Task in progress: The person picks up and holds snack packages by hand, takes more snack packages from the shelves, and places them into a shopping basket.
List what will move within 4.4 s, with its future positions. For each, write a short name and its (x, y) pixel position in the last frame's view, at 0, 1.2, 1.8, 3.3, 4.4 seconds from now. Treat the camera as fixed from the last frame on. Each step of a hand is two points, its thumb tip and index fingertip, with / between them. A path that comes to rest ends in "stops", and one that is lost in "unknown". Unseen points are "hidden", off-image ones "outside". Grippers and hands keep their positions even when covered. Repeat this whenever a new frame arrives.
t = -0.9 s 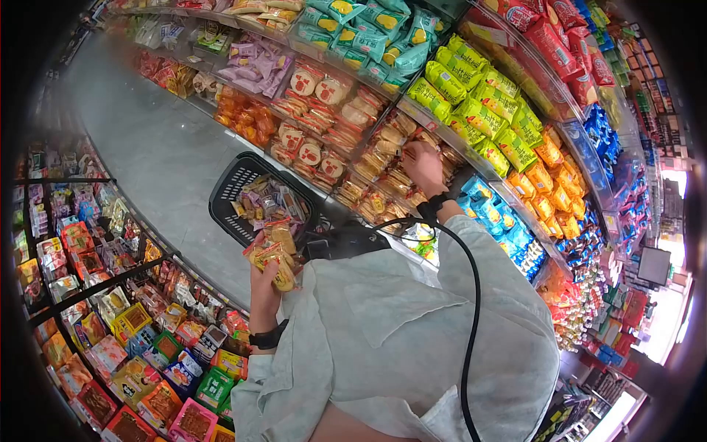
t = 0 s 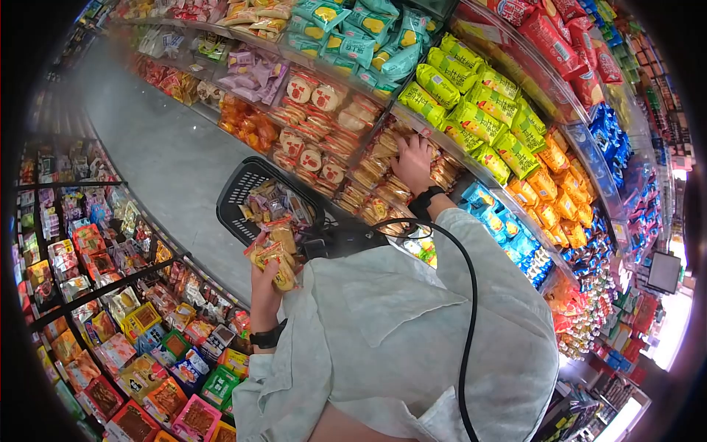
left hand: (274, 257)/(265, 234) (272, 254)/(265, 233) (270, 258)/(265, 236) (268, 261)/(265, 239) (250, 274)/(259, 257)
right hand: (396, 158)/(398, 136) (391, 155)/(399, 140) (406, 147)/(408, 135) (392, 159)/(396, 146) (392, 173)/(394, 173)

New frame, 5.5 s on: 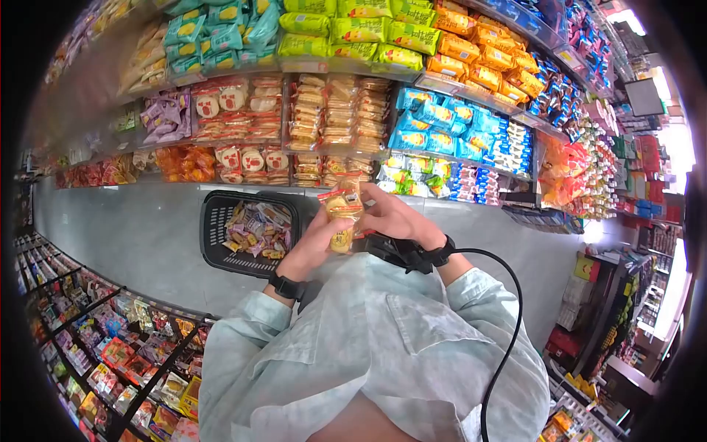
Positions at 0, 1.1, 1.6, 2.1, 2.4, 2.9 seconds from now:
bunch of yellow biscuit packets: (340, 215) (307, 101) (305, 125) stops
clear-wrapped biscuit packet: (352, 193) (437, 156) (372, 120) (302, 125) hidden hidden
left hand: (348, 221)/(347, 190) (315, 111)/(323, 103) (303, 123)/(297, 100) (258, 194)/(250, 184) (254, 195)/(245, 185) (254, 212)/(246, 202)
right hand: (360, 219)/(356, 189) (446, 169)/(438, 146) (384, 133)/(378, 111) (309, 137)/(304, 116) (303, 131)/(300, 109) (323, 130)/(325, 118)

